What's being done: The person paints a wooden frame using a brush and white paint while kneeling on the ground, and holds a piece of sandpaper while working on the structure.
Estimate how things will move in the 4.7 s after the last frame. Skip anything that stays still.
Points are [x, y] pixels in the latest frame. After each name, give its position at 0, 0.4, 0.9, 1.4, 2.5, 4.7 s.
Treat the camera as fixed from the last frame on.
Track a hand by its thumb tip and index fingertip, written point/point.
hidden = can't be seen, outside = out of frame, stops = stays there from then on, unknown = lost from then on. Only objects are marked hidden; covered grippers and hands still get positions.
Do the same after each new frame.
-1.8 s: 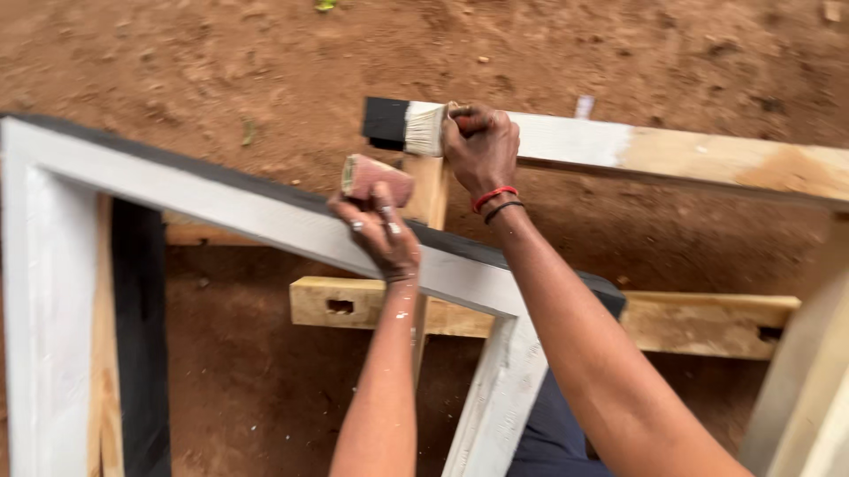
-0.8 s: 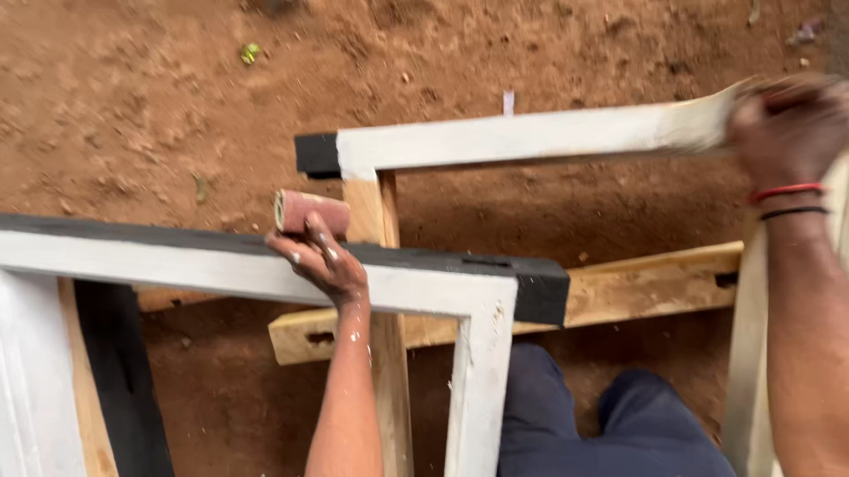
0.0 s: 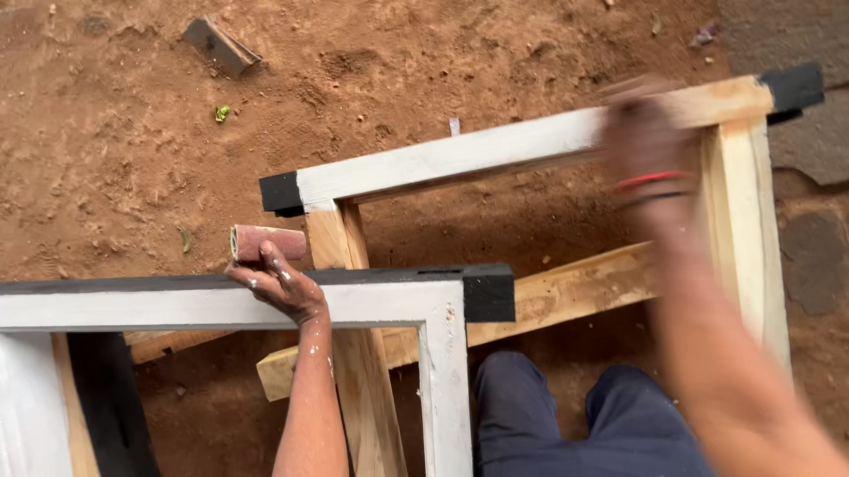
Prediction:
red-handled paintbrush: [624, 103] [556, 139] [523, 135] [747, 81] [728, 78] [795, 69]
rolled reddish sandpaper: [268, 244] [312, 224] [530, 247] [542, 235] [542, 237] [555, 264]
left hand: [262, 245]/[243, 248] [322, 222]/[323, 234] [538, 245]/[529, 246] [546, 244]/[534, 240] [545, 248]/[534, 246] [558, 267]/[547, 257]
right hand: [621, 103]/[620, 114] [557, 119]/[563, 142] [509, 145]/[497, 152] [714, 83]/[712, 84] [723, 81]/[717, 81] [773, 64]/[776, 65]

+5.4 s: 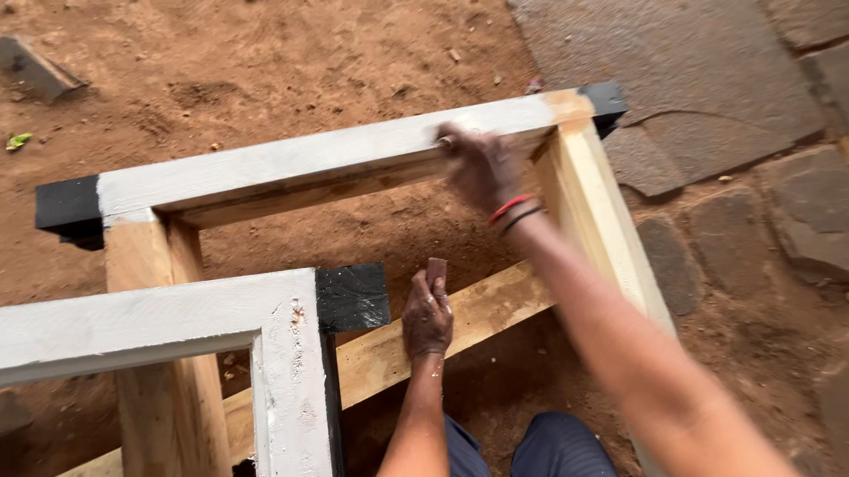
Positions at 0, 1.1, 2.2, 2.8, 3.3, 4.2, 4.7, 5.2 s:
red-handled paintbrush: [458, 140] outside outside [696, 149] [662, 118] [594, 62] [572, 67] [595, 54]
rolled reddish sandpaper: [435, 276] [631, 366] [508, 349] [477, 275] [484, 273] stops
left hand: [438, 278]/[429, 271] [645, 374]/[609, 343] [516, 345]/[495, 338] [493, 279]/[465, 276] [500, 282]/[473, 278] stops
right hand: [471, 122]/[474, 121] outside outside [707, 152]/[713, 152] [658, 125]/[651, 128] [593, 44]/[598, 54] [581, 56]/[579, 59] [597, 45]/[596, 55]

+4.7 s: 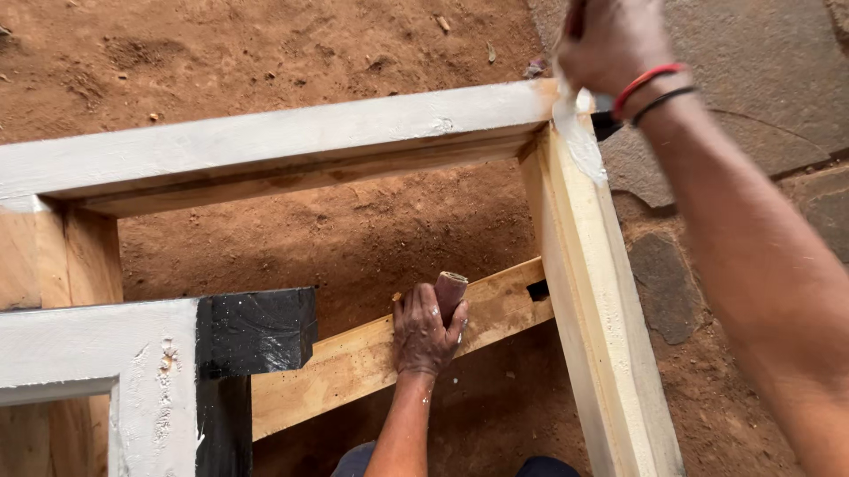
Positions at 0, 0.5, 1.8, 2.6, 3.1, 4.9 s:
red-handled paintbrush: [572, 46] [603, 31] [441, 78] [635, 102] [626, 156] [625, 148]
right hand: [584, 32]/[582, 37] [606, 19]/[604, 32] [468, 73]/[462, 71] [639, 119]/[635, 109] [633, 168]/[623, 160] [645, 151]/[626, 147]

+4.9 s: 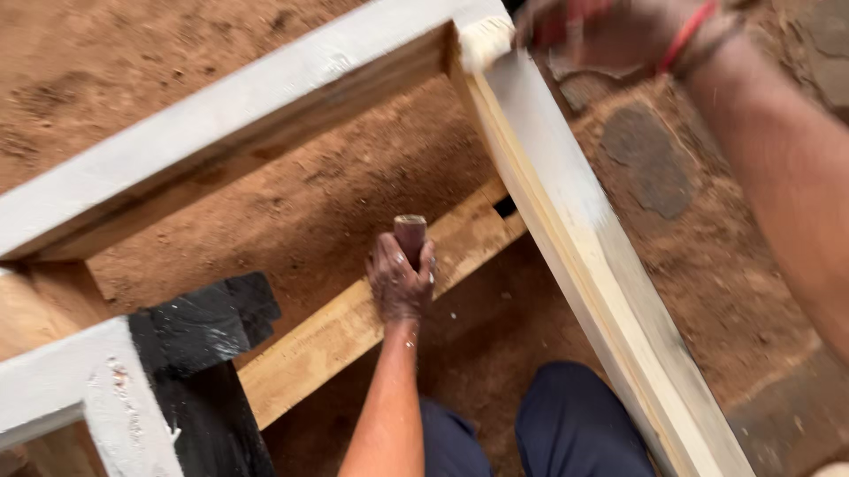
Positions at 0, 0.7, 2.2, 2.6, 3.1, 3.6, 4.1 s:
red-handled paintbrush: [528, 24] [529, 16] [651, 248] [603, 142] [567, 130] [714, 355] [623, 154]
rolled reddish sandpaper: [410, 238] [411, 238] [409, 236] [407, 236] [406, 239] [404, 241] [525, 373]
left hand: [430, 242]/[400, 242] [430, 242]/[397, 241] [429, 239]/[402, 241] [430, 238]/[400, 239] [428, 240]/[397, 242] [428, 247]/[403, 245] [555, 384]/[532, 342]
right hand: [550, 20]/[529, 23] [546, 16]/[554, 17] [644, 235]/[645, 252] [608, 157]/[608, 155] [581, 121]/[587, 130] [721, 376]/[677, 353] [623, 196]/[614, 189]

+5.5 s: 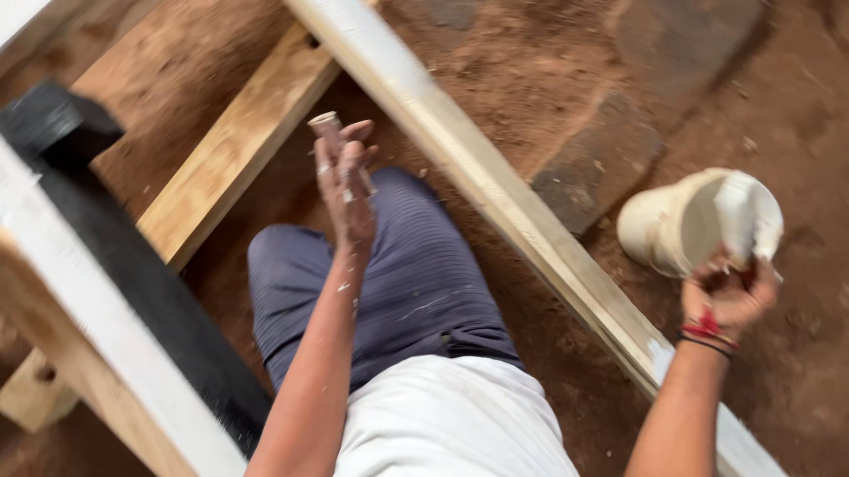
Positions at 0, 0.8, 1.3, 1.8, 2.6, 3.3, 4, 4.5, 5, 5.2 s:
red-handled paintbrush: [736, 245] [564, 199] [464, 97] outside outside [505, 174] [735, 224] [782, 286] [519, 82] [526, 164]
rolled reddish sandpaper: [334, 143] [310, 139] [307, 131] [301, 131] [303, 144] [365, 136] [394, 158] [384, 149] [316, 159] [321, 159]
left hand: [350, 146]/[339, 117] [316, 140]/[327, 131] [317, 129]/[327, 118] [313, 130]/[319, 118] [313, 137]/[313, 122] [379, 135]/[375, 116] [413, 159]/[399, 127] [400, 158]/[398, 137] [332, 166]/[332, 141] [337, 166]/[337, 142]
right hand: [764, 253]/[750, 244] [551, 189]/[547, 186] [461, 89]/[485, 94] [386, 0]/[401, 7] outside [509, 181]/[513, 178] [730, 224]/[740, 227] [793, 303]/[777, 290] [526, 88]/[523, 80] [537, 164]/[539, 166]

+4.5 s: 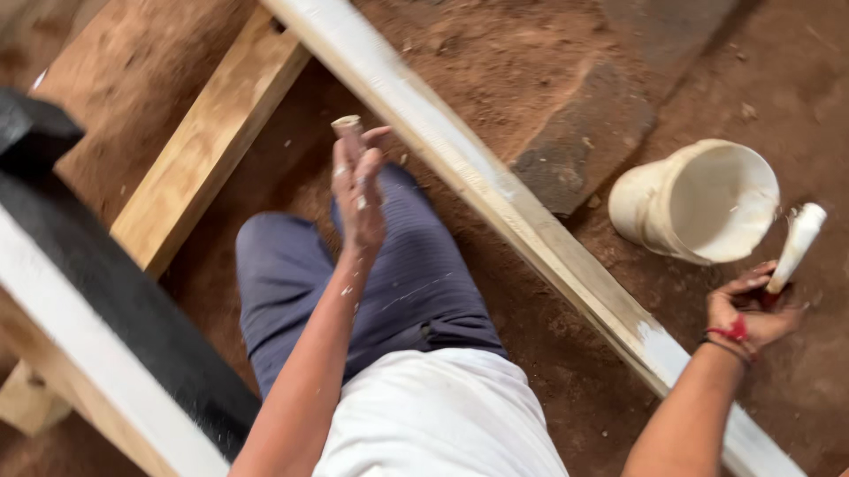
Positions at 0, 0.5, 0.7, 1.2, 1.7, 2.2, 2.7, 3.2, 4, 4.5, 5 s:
red-handled paintbrush: [785, 265] [492, 63] [508, 150] [473, 132] [530, 213] [365, 33] [494, 157] outside [534, 189] [499, 149] [550, 211]
rolled reddish sandpaper: [352, 143] [281, 158] [288, 157] [311, 141] [311, 145] [272, 153] [303, 139] [275, 140] [337, 143] [350, 146] [375, 151]
left hand: [369, 152]/[367, 129] [296, 164]/[298, 137] [303, 164]/[305, 138] [323, 147]/[335, 132] [321, 150]/[335, 134] [282, 156]/[296, 137] [313, 142]/[326, 127] [286, 139]/[297, 118] [350, 146]/[353, 119] [368, 155]/[372, 129] [390, 161]/[393, 129]
right hand: [796, 283]/[780, 269] [500, 69]/[497, 61] [519, 149]/[521, 152] [471, 131]/[486, 133] [528, 213]/[538, 214] [365, 28]/[375, 27] [491, 141]/[503, 147] outside [541, 202]/[537, 195] [495, 162]/[511, 158] [551, 225]/[548, 215]

